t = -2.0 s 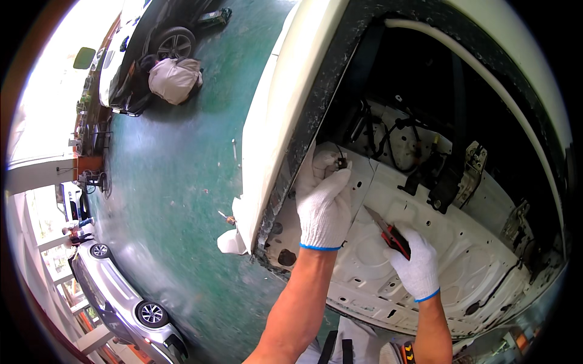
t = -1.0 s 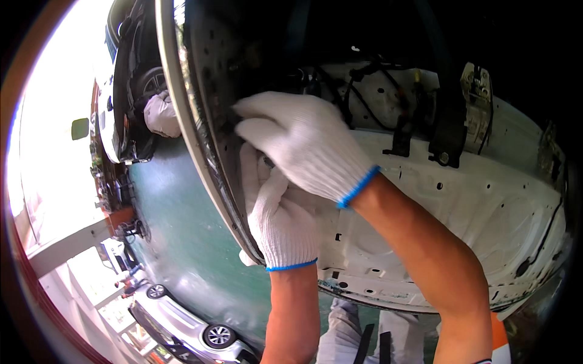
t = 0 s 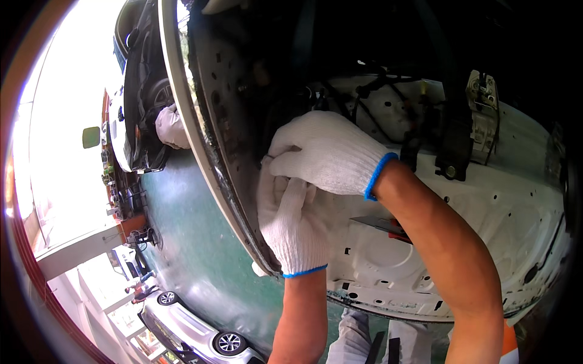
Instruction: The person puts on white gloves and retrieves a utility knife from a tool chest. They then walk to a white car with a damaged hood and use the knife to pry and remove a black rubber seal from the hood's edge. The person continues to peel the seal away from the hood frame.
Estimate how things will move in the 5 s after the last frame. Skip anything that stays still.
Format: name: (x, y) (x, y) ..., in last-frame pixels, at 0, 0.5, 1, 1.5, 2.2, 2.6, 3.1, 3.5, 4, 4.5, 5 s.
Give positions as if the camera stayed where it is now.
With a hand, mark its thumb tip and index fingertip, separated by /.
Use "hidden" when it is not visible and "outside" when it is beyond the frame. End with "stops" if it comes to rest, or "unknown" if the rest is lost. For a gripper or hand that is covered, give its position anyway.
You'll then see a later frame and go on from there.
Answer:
small black wire connector: hidden hidden (284, 170) (283, 174) (285, 175) (288, 176) (289, 173) (295, 174) (296, 173) (295, 178) (297, 180)
left hand: (296, 178)/(281, 152) (278, 174)/(289, 162) (279, 179)/(281, 169) (280, 182)/(282, 169) (287, 182)/(277, 168) (298, 182)/(283, 166) (299, 182)/(283, 164) (298, 184)/(296, 162) (306, 186)/(298, 170) (309, 188)/(287, 176) (314, 186)/(257, 173)
right hand: (280, 164)/(286, 162) (276, 164)/(275, 161) (249, 119)/(236, 107) (299, 74)/(286, 64) (326, 149)/(315, 136) (312, 172)/(301, 159) (309, 176)/(296, 166) (325, 169)/(314, 158) (329, 173)/(311, 157) (309, 170)/(295, 156) (302, 169)/(293, 159)

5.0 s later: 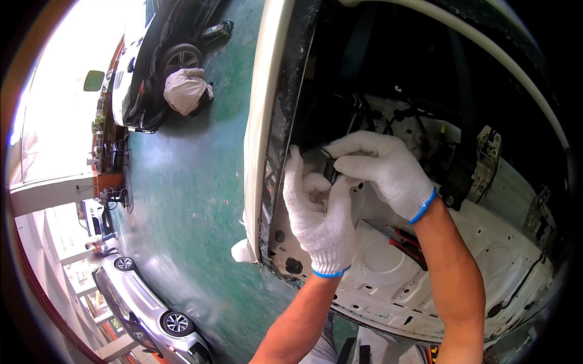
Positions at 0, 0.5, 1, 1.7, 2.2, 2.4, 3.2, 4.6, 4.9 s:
small black wire connector: (331, 171) (332, 167) (332, 164) (329, 163) (327, 166) (326, 169) (304, 168) (312, 170) (314, 172)
left hand: (343, 181)/(293, 154) (341, 179)/(322, 158) (343, 176)/(324, 158) (336, 173)/(323, 154) (334, 174)/(323, 154) (327, 178)/(324, 152) (311, 176)/(302, 156) (323, 177)/(309, 159) (328, 174)/(313, 163)
right hand: (343, 162)/(330, 152) (352, 164)/(337, 156) (355, 165)/(339, 153) (351, 165)/(338, 154) (354, 166)/(340, 155) (360, 164)/(345, 151) (306, 97)/(292, 82) (329, 158)/(318, 156) (317, 156)/(315, 159)

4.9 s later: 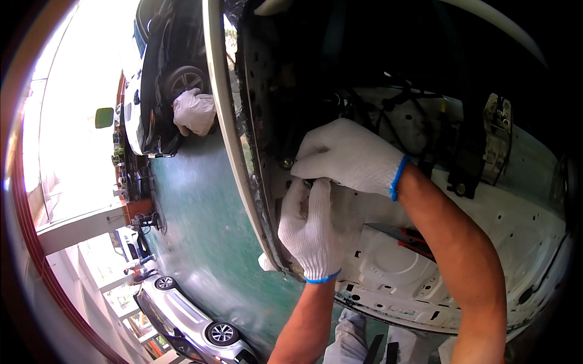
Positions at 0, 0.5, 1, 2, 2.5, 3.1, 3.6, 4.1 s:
red and black utility knife: (406, 238) (406, 238) (406, 238) (415, 237) (356, 180) (327, 145) (297, 127) (280, 88)
small black wire connector: (308, 183) (313, 174) (322, 166) hidden hidden hidden hidden hidden
left hand: (320, 184)/(308, 173) (320, 182)/(314, 173) (337, 198)/(301, 173) (348, 192)/(318, 154) (340, 222)/(325, 190) (329, 221)/(309, 188) (355, 207)/(337, 169) (412, 167)/(386, 117)
right hand: (302, 170)/(306, 170) (303, 160)/(302, 164) (392, 215)/(394, 188) (408, 258)/(414, 232) (351, 208)/(349, 146) (315, 170)/(327, 112) (321, 161)/(322, 106) (341, 160)/(339, 118)

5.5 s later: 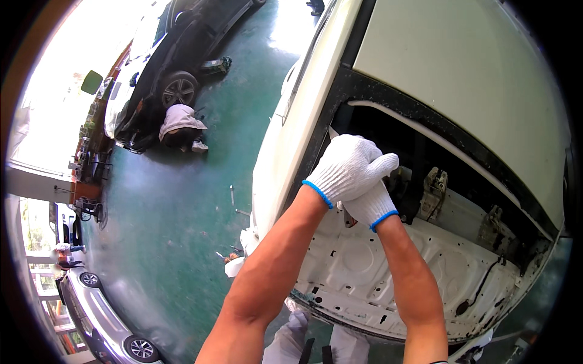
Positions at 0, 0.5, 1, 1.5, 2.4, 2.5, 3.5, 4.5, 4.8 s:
red and black utility knife: (333, 134) (330, 137) (331, 140) (333, 143) (327, 153) (327, 153) (328, 161) (317, 180) (318, 178)
left hand: (393, 163)/(373, 172) (388, 163)/(377, 171) (387, 166)/(377, 173) (385, 168)/(379, 174) (375, 178)/(373, 184) (375, 177)/(373, 184) (371, 188)/(368, 194) (356, 208)/(358, 211) (364, 202)/(360, 206)
right hand: (335, 187)/(337, 162) (333, 192)/(333, 165) (333, 194)/(333, 168) (337, 197)/(336, 174) (338, 202)/(337, 180) (338, 202)/(337, 180) (339, 211)/(336, 187) (329, 223)/(327, 204) (324, 222)/(327, 214)

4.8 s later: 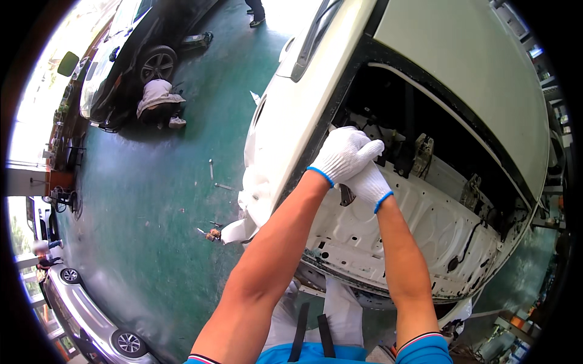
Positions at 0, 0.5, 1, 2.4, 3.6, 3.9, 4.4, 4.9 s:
red and black utility knife: (332, 129) (333, 135) (332, 136) (310, 163) (298, 189) (331, 177) (348, 100) (350, 86)
left hand: (379, 147)/(372, 154) (377, 166)/(367, 167) (370, 167)/(365, 165) (347, 196)/(347, 187) (341, 225)/(338, 218) (378, 215)/(375, 211) (395, 142)/(386, 142) (389, 130)/(387, 127)
right hand: (336, 172)/(337, 165) (334, 186)/(337, 166) (336, 187)/(335, 169) (314, 208)/(312, 198) (301, 236)/(303, 224) (327, 228)/(332, 205) (335, 155)/(343, 133) (336, 135)/(341, 120)

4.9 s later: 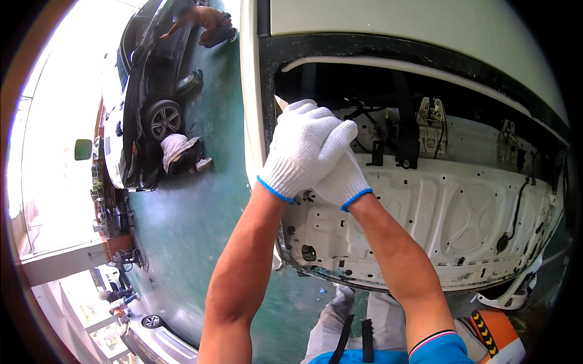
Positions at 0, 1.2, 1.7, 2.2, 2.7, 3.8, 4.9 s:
red and black utility knife: (282, 104) (282, 103) (282, 131) (288, 130) (294, 177) (297, 218) (297, 247)
left hand: (345, 138)/(345, 133) (345, 129)/(347, 127) (337, 157)/(336, 148) (344, 151)/(344, 145) (341, 193)/(339, 188) (332, 244)/(329, 236) (326, 265)/(330, 256)
right hand: (299, 161)/(300, 140) (310, 167)/(309, 155) (313, 185)/(309, 170) (323, 185)/(319, 165) (333, 222)/(325, 208) (316, 252)/(315, 239) (318, 273)/(320, 260)

